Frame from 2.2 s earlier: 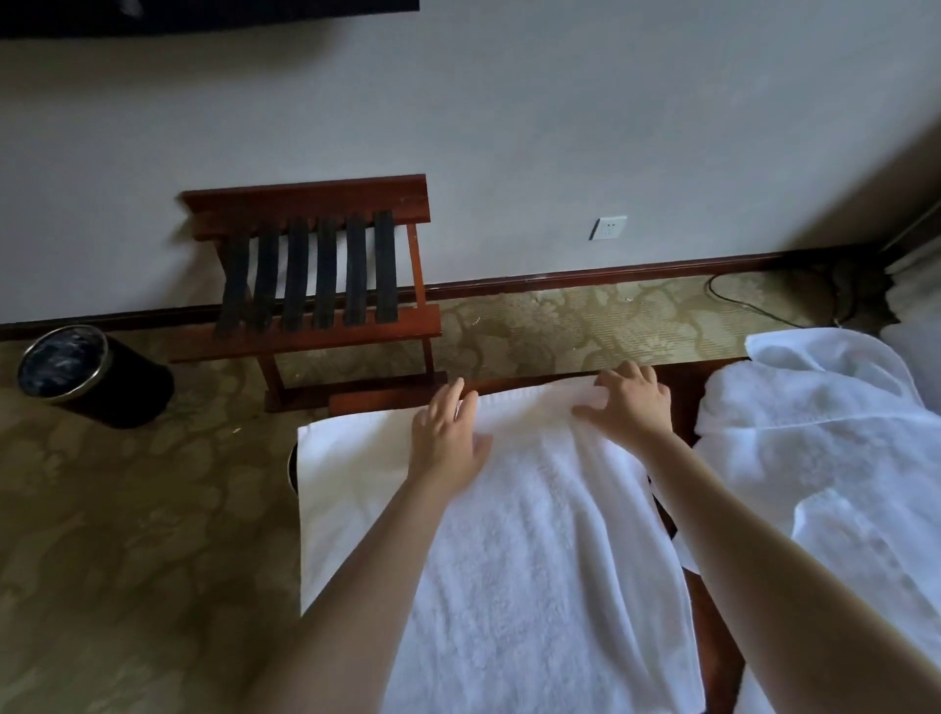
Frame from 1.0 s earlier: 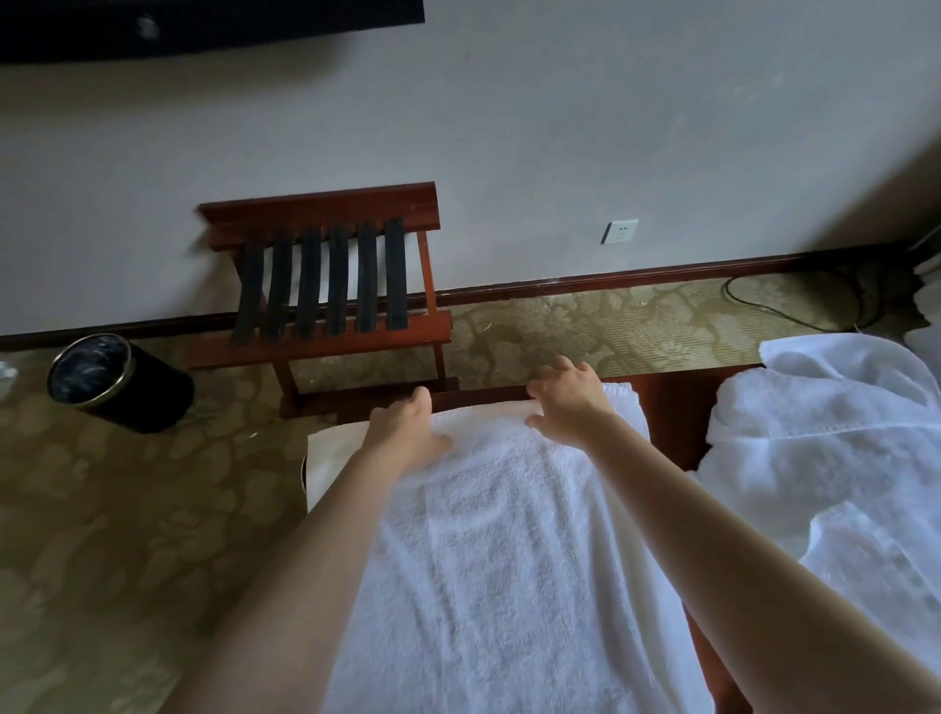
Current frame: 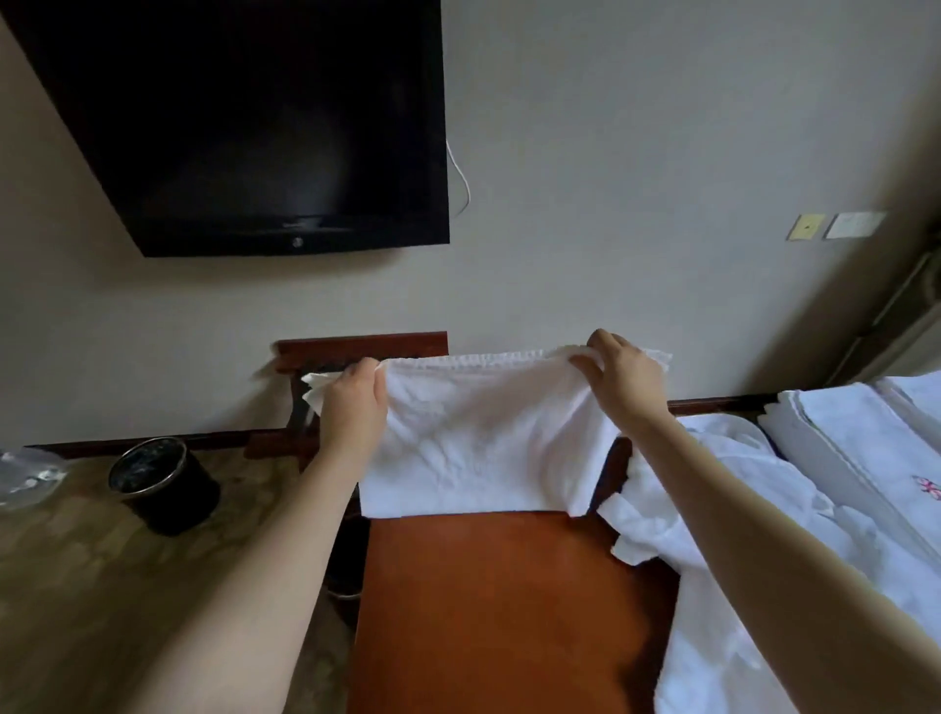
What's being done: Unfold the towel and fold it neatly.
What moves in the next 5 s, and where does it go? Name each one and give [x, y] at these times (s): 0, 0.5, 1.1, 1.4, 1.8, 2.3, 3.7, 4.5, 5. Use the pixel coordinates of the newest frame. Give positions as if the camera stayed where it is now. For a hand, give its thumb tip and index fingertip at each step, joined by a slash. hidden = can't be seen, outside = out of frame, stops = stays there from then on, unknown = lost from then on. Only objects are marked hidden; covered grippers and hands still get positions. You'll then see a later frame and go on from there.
white towel with blue flower: [482, 434] [475, 468] [477, 603] [479, 535] [479, 535] [483, 548] [480, 560] [484, 531] [487, 499]
left hand: [374, 369]/[373, 380] [331, 372]/[331, 389] [387, 475]/[381, 484] [402, 459]/[392, 439] [478, 557]/[476, 562] [529, 650]/[511, 615] [357, 681]/[361, 659] [346, 547]/[351, 535] [372, 466]/[378, 456]
right hand: [574, 355]/[592, 362] [604, 354]/[619, 374] [564, 487]/[580, 498] [552, 467]/[558, 441] [585, 546]/[594, 538] [575, 650]/[592, 660] [611, 687]/[597, 667] [606, 527]/[606, 522] [575, 455]/[570, 457]

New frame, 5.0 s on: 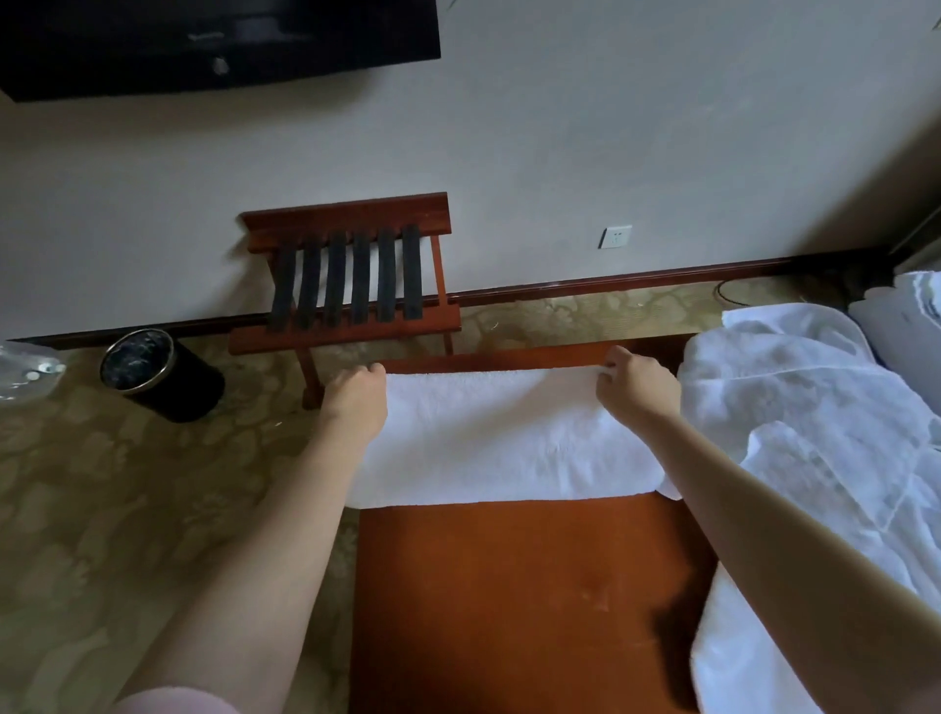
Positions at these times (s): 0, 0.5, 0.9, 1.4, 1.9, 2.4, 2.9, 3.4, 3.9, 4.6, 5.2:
white towel with blue flower: [500, 437] [495, 435] [487, 430] [492, 433] [492, 433] [494, 436] [490, 436] [495, 450] [509, 569] [516, 538] [500, 536]
left hand: [356, 393]/[363, 377] [381, 387]/[372, 387] [402, 404]/[407, 388] [458, 430]/[455, 400] [373, 422]/[345, 403] [371, 413]/[353, 426] [434, 506]/[428, 462] [392, 495]/[401, 486] [385, 499]/[372, 491] [484, 522]/[482, 482] [393, 543]/[329, 519]
right hand: [613, 375]/[606, 375] [591, 371]/[593, 374] [548, 389]/[554, 373] [561, 418]/[567, 385] [459, 441]/[460, 408] [469, 444]/[469, 409] [573, 506]/[557, 465] [606, 478]/[585, 464] [611, 477]/[615, 484] [623, 534]/[641, 502] [610, 554]/[642, 507]

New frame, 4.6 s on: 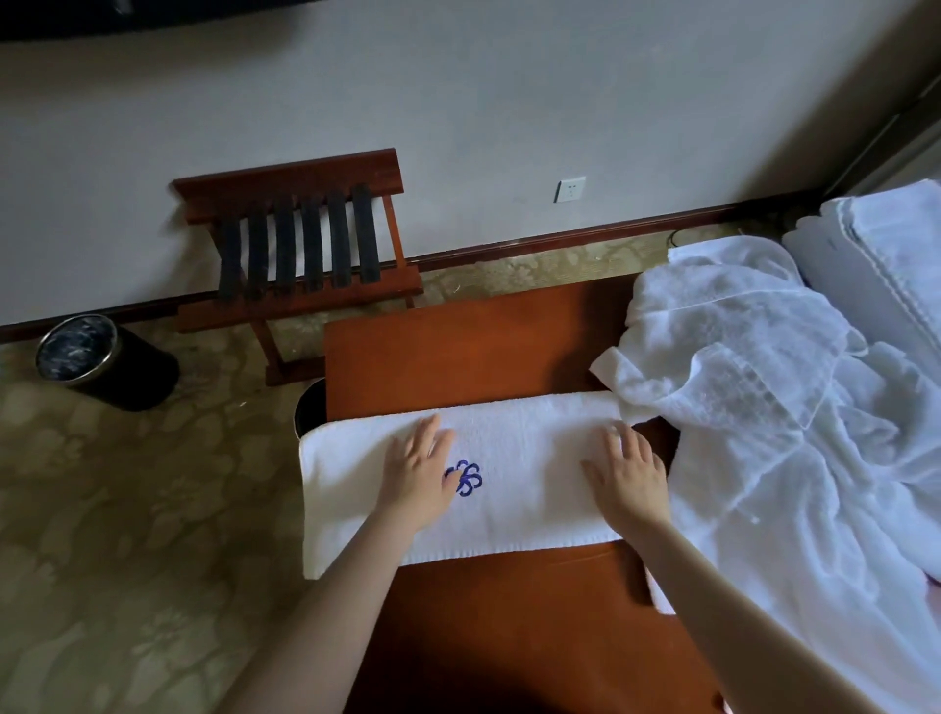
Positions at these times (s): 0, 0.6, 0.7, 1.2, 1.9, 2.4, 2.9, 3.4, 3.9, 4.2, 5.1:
white towel with blue flower: [485, 478] [469, 478] [468, 477] [456, 496] [851, 542] outside outside outside outside outside outside
left hand: [453, 465]/[449, 428] [365, 494]/[299, 480] [366, 492]/[300, 475] [338, 490]/[290, 437] [641, 487]/[609, 424] outside outside outside outside outside outside
right hand: [583, 462]/[599, 432] [573, 482]/[600, 436] [575, 482]/[599, 433] [569, 476]/[583, 417] outside outside outside outside outside outside outside

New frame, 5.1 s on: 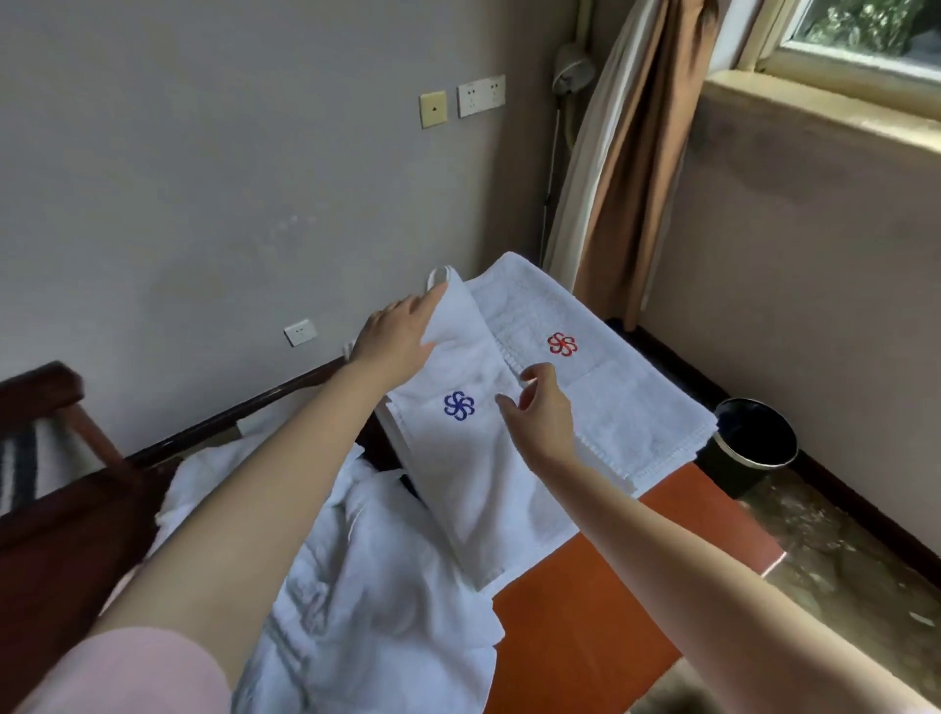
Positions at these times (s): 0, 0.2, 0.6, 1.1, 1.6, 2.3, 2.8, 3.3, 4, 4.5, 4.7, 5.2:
white towel with blue flower: [463, 420] [479, 417] [458, 393] [452, 413] [460, 414] stops
white towel with red flower: [206, 486] [206, 486] [206, 486] [206, 486] [206, 486] [206, 486] [206, 486] [206, 486] [222, 527] [141, 574] [24, 653] outside
left hand: [432, 337]/[441, 278] [416, 336]/[418, 267] [377, 304]/[375, 259] [375, 339]/[342, 339] [368, 342]/[366, 343] [448, 448]/[430, 421] [489, 501]/[460, 459] [355, 525]/[347, 505] [254, 587]/[233, 575] [36, 555]/[31, 610] outside outside
right hand: [504, 399]/[525, 383] [460, 344]/[479, 319] [427, 314]/[435, 289] [427, 312]/[431, 292] [429, 345]/[419, 317] [497, 464]/[485, 429] [520, 490]/[505, 457] [433, 508]/[416, 479] [350, 530]/[344, 525] [204, 577]/[201, 467] [90, 648]/[99, 529] outside

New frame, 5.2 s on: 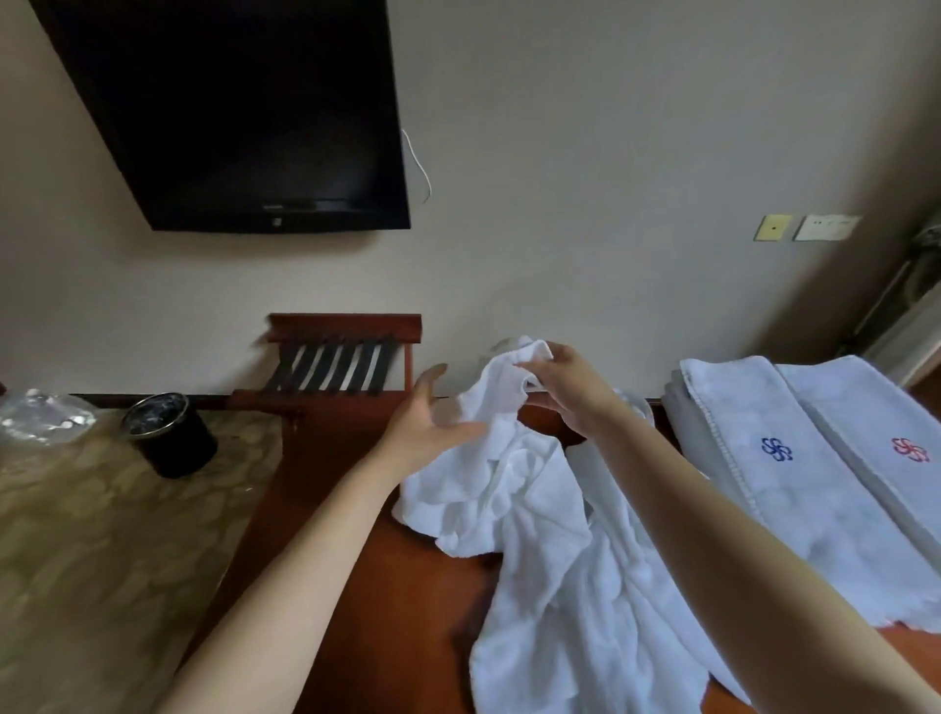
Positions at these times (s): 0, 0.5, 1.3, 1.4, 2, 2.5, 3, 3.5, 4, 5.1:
white towel with red flower: [473, 449] [485, 352] [279, 354] [265, 382] [336, 513] [370, 486] [370, 486] [370, 486] [370, 486] [373, 510]
white towel with purple flower: [541, 537] [541, 537] [541, 537] [541, 537] [541, 537] [518, 544] [604, 435] [636, 455] [641, 477] [641, 477]
left hand: [479, 418]/[449, 371] [489, 263]/[483, 266] [263, 267]/[282, 270] [283, 294]/[295, 299] [370, 456]/[377, 443] [454, 523]/[448, 497] [575, 414]/[569, 416] [563, 443]/[560, 452] [396, 487]/[389, 464] [340, 523]/[327, 514]
right hand: [515, 363]/[507, 369] [504, 383]/[522, 335] [319, 232]/[342, 239] [326, 281]/[346, 288] [410, 496]/[415, 486] [477, 588]/[518, 536] [579, 454]/[626, 430] [607, 491]/[618, 462] [409, 534]/[436, 509] [498, 537]/[491, 530]

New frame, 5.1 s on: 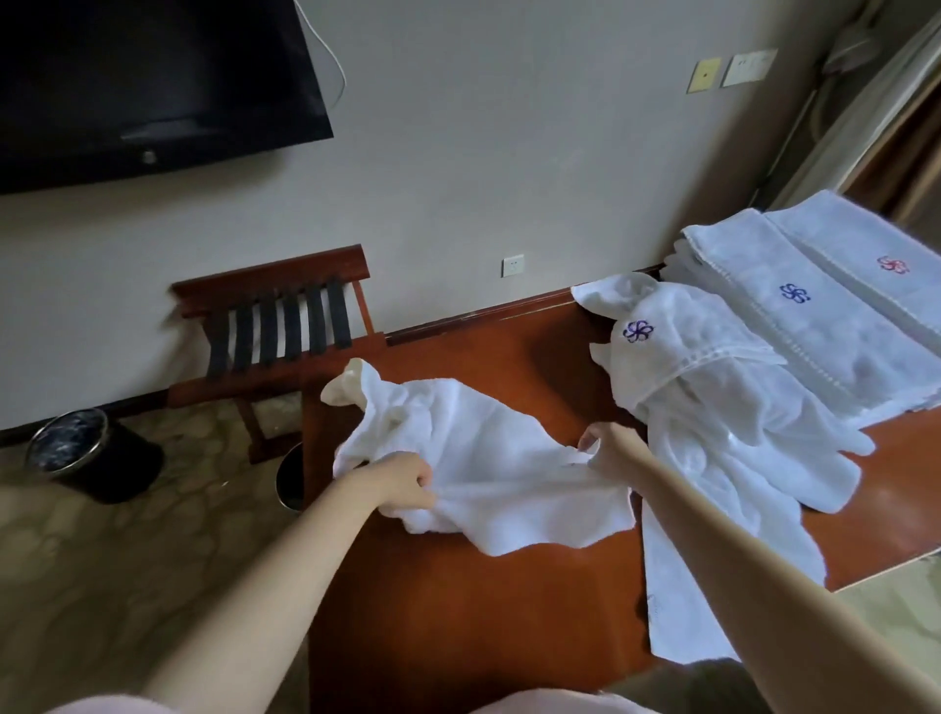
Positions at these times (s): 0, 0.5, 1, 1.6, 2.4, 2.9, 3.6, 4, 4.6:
white towel with red flower: [478, 468] [491, 525] [493, 515] [470, 486] [457, 374] [459, 417] [476, 483] [445, 509] [464, 535]
left hand: [432, 493]/[416, 488] [429, 514]/[411, 488] [378, 421]/[361, 414] [395, 418]/[389, 426] [315, 254]/[310, 249] [373, 330]/[355, 307] [512, 530]/[492, 505] [404, 560]/[427, 518] outside/[497, 640]
right hand: [595, 451]/[584, 447] [537, 495]/[544, 468] [467, 413]/[470, 397] [405, 396]/[387, 397] [484, 241]/[489, 236] [459, 319]/[461, 286] [555, 510]/[574, 498] [560, 523]/[570, 534] [609, 601]/[628, 606]

